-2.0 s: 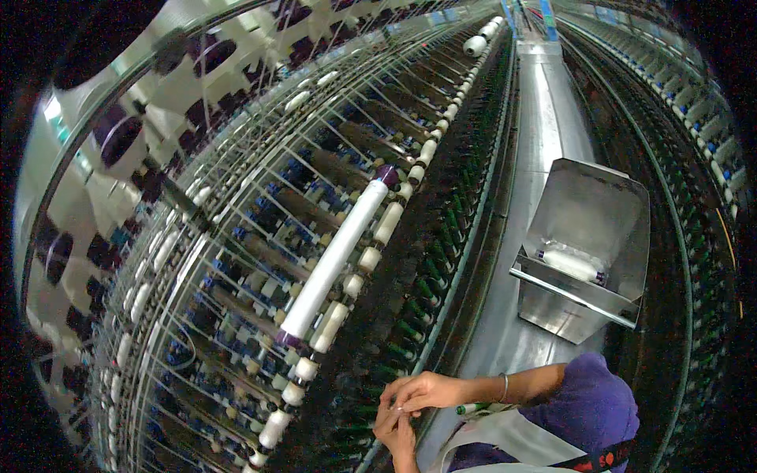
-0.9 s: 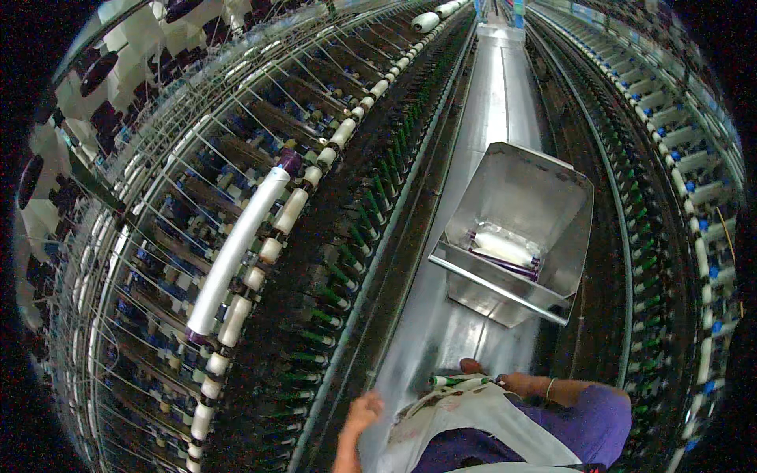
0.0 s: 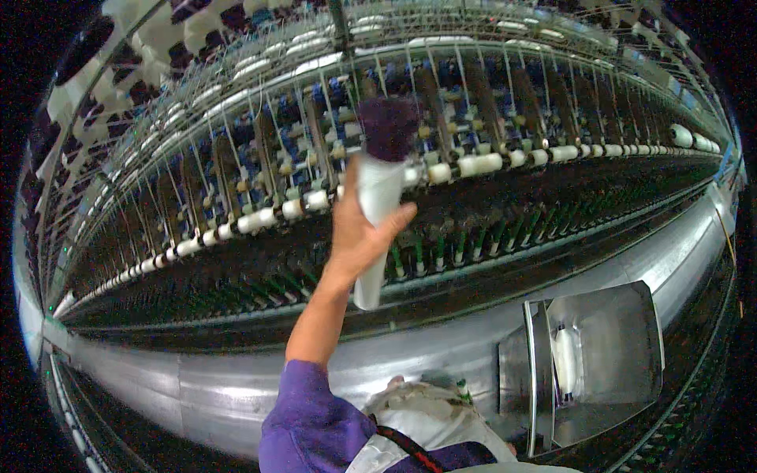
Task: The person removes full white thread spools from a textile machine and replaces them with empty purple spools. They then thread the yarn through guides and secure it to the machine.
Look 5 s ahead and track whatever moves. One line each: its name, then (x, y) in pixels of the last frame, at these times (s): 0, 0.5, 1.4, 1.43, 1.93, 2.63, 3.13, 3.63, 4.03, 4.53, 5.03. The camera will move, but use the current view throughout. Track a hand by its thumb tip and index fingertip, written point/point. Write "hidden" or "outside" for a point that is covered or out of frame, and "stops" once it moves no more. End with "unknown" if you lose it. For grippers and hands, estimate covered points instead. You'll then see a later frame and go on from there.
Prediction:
purple spool tube: (378, 201) (440, 335) (429, 335) (424, 334) (458, 354) (335, 364) (264, 332) (279, 268) (258, 184) (276, 186) (276, 186)
leftover white yarn: (378, 207) (440, 334) (447, 407) (446, 406) (425, 412) (247, 329) (196, 317) (194, 323) hidden hidden hidden
left hand: (401, 205)/(368, 156) (432, 215)/(457, 224) (443, 374)/(443, 365) (438, 372)/(438, 363) (429, 426)/(432, 381) (248, 325)/(222, 313) (202, 313)/(189, 305) (194, 315)/(190, 309) (332, 370)/(340, 370) (349, 379)/(359, 378) (410, 370)/(422, 361)
right hand: (488, 448)/(486, 449) (499, 288)/(489, 285) (465, 401)/(463, 394) (463, 400)/(461, 393) (474, 363)/(463, 339) (414, 396)/(405, 385) (345, 361)/(337, 334) (329, 272)/(318, 249) (254, 205)/(260, 179) (454, 369)/(457, 355) outside

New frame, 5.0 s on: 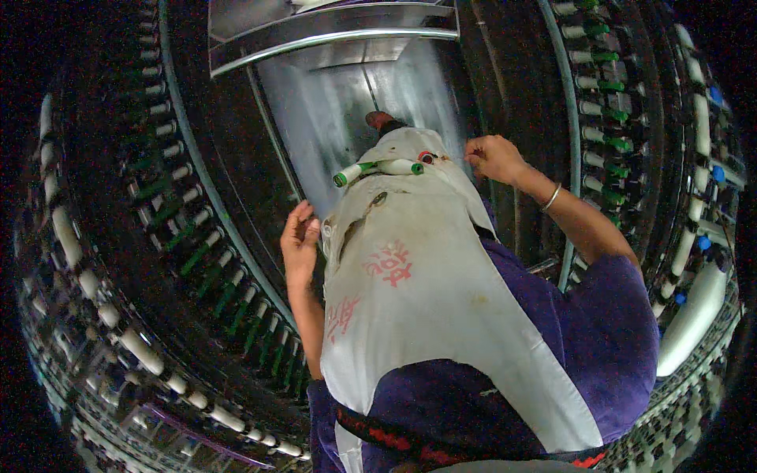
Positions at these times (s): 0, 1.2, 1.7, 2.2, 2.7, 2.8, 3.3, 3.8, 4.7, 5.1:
metal cart: (334, 24) (334, 24) (334, 24) outside (323, 24) (321, 23) (309, 12) (306, 54) (267, 66) (267, 66)
full white thread spool: hidden hidden (340, 21) (340, 21) (356, 52) (358, 49) (332, 48) (336, 46) (229, 268) (183, 276)
left hand: (316, 221)/(305, 204) (341, 178)/(335, 154) (318, 59)/(310, 32) (289, 44)/(287, 48) (274, 60)/(277, 72) (275, 66)/(278, 74) (298, 91)/(293, 90) (347, 96)/(328, 81) (255, 293)/(226, 267) (217, 300)/(196, 299)
right hand: (467, 160)/(469, 164) (463, 178)/(468, 179) (453, 130)/(461, 124) (381, 24)/(386, 25) (401, 51)/(399, 41) (401, 50)/(398, 39) (366, 54)/(354, 43) (459, 83)/(447, 67) (286, 202)/(263, 189) (207, 207)/(190, 192)

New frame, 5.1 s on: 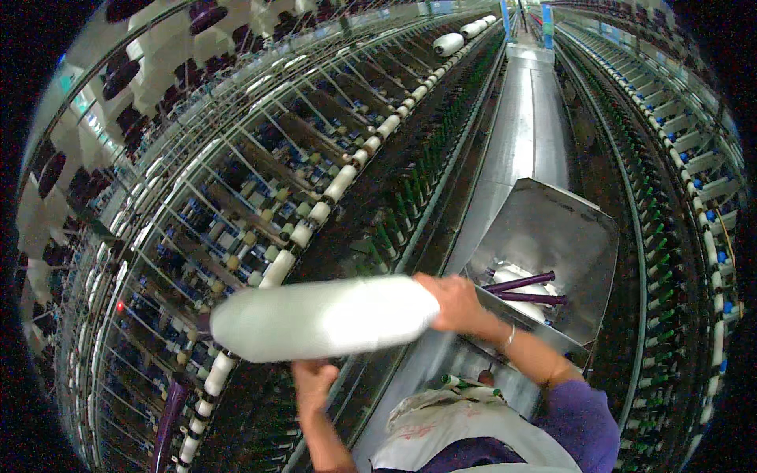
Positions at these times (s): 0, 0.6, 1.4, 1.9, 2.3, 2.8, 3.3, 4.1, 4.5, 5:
metal cart: (544, 266) (544, 266) (544, 266) (540, 255) (520, 268) (524, 268) (540, 233) (525, 140) stops
purple spool tube: (169, 426) (151, 435) (442, 334) (525, 282) (533, 234) (533, 234) hidden hidden hidden hidden
full white thread spool: (322, 318) (235, 277) (234, 290) stops
full white thread spool: (514, 309) (514, 309) (514, 309) (514, 309) (514, 309) (506, 325) (545, 270) (471, 193) (444, 150) (474, 121)
left hand: (324, 363)/(301, 340) (156, 436)/(140, 430) (446, 362)/(453, 325) (480, 340)/(504, 308) (483, 334)/(493, 328) (495, 338)/(507, 328) (515, 300)/(528, 278) (468, 184)/(472, 188) (442, 160)/(436, 156) (450, 143)/(472, 133)
right hand: (415, 309)/(420, 287) (284, 217)/(266, 200) (492, 366)/(491, 345) (551, 313)/(551, 311) (529, 330)/(538, 322) (526, 336)/(529, 329) (579, 274)/(574, 281) (521, 209)/(504, 219) (504, 166)/(484, 175) (513, 136)/(508, 143)

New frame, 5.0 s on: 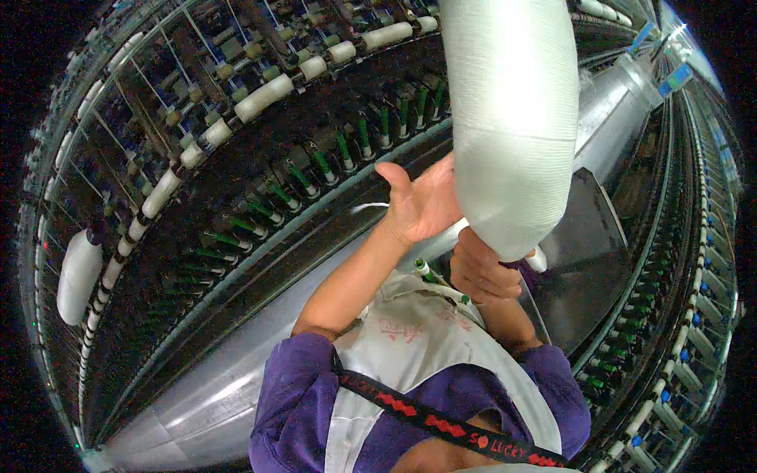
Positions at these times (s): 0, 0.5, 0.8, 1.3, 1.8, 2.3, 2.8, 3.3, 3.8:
metal cart: (574, 266) (574, 266) (574, 266) (574, 266) (574, 266) (574, 266) (574, 266) (531, 261) (501, 278)
full white thread spool: (512, 118) (503, 121) (464, 94) (359, 143) (250, 58) (218, 83) (536, 10) stops
full white thread spool: (398, 340) (398, 340) (398, 340) (398, 340) (398, 340) (398, 340) (398, 340) (398, 340) (476, 290)
left hand: (375, 171)/(481, 148) (395, 205)/(461, 177) (349, 163)/(397, 101) (327, 199)/(349, 150) (235, 133)/(137, 144) (207, 114)/(172, 83) (447, 269)/(477, 222) (482, 283)/(498, 278) (495, 300)/(505, 298)
right hand: (543, 249)/(510, 272) (535, 260)/(508, 277) (503, 269)/(446, 263) (441, 268)/(422, 236) (334, 65)/(334, 36) (360, 98)/(368, 63) (544, 290)/(553, 290) (481, 322)/(483, 323) (492, 320)/(498, 316)

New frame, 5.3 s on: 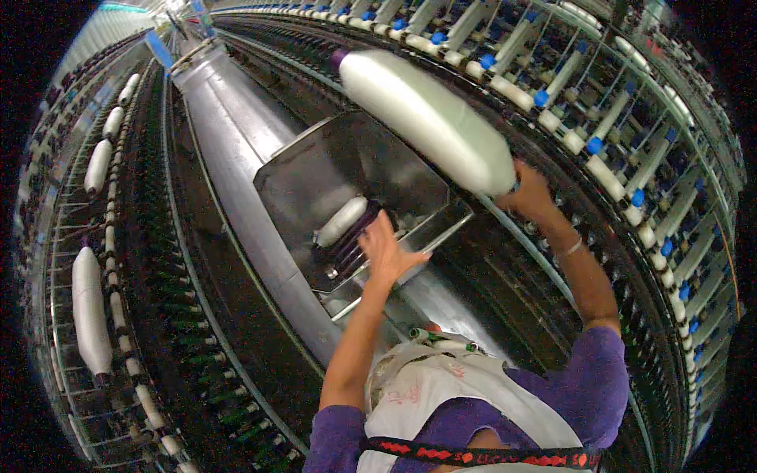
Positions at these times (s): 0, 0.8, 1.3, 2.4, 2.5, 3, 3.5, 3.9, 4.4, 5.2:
metal cart: (355, 207) (339, 210) (342, 221) (368, 250) (363, 247) (314, 274) (314, 274) (314, 274) (314, 274) (336, 253)
full white thread spool: (428, 121) (489, 40) hidden hidden hidden (579, 196) stops
full white thread spool: (342, 221) (342, 221) (342, 221) (361, 255) (365, 265) (335, 278) (316, 265) (305, 266) (272, 274) (341, 231)
left hand: (426, 258)/(379, 211) (385, 297)/(367, 263) (391, 316)/(373, 309) (413, 350)/(407, 341) (409, 340)/(401, 334) (332, 296)/(352, 278) (280, 288)/(295, 262) (291, 279)/(297, 264) (289, 336)/(274, 297) (354, 284)/(332, 256)
right hand: (497, 200)/(504, 167) (527, 55)/(542, 28) (394, 242)/(395, 232) (394, 276)/(395, 273) (393, 276)/(395, 277) (424, 308)/(411, 308) (412, 321)/(381, 331) (400, 324)/(382, 327) (362, 313)/(354, 288) (396, 299)/(392, 276)

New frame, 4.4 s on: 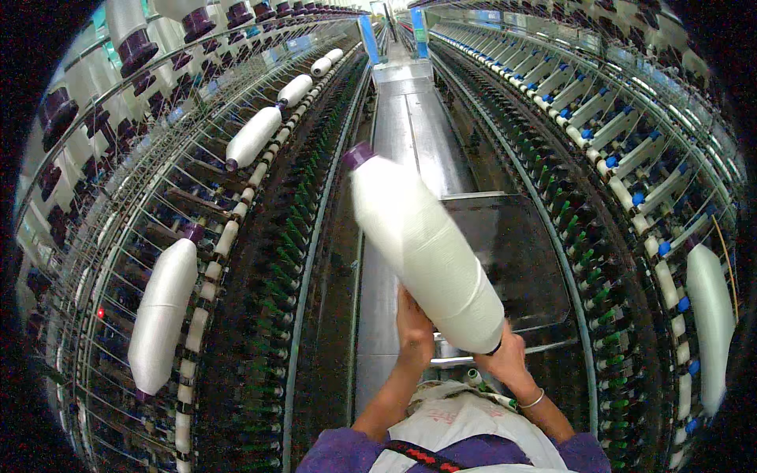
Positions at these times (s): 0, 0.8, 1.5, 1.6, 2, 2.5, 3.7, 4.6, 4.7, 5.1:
metal cart: (491, 272) (494, 280) (500, 274) (506, 273) (493, 272) (494, 269) (495, 247) (459, 161) (457, 155) (448, 131)
full white thread spool: (428, 254) (519, 258) (514, 281) (503, 287) (531, 245) (615, 126) (617, 129) (617, 129) hidden hidden
left hand: (406, 327)/(408, 280) (487, 324)/(478, 285) (469, 347)/(460, 321) (468, 325)/(467, 311) (507, 341)/(489, 285) (443, 359)/(458, 327) (440, 355)/(445, 323) (457, 238)/(455, 213) (457, 227)/(455, 204) (456, 184)/(453, 165)
right hand: (475, 358)/(485, 328) (521, 362)/(528, 337) (520, 374)/(526, 343) (515, 378)/(522, 346) (543, 345)/(549, 319) (645, 171)/(652, 149) (519, 340)/(516, 308) (508, 209)/(501, 192) (506, 201)/(499, 184) (498, 173)/(488, 156)

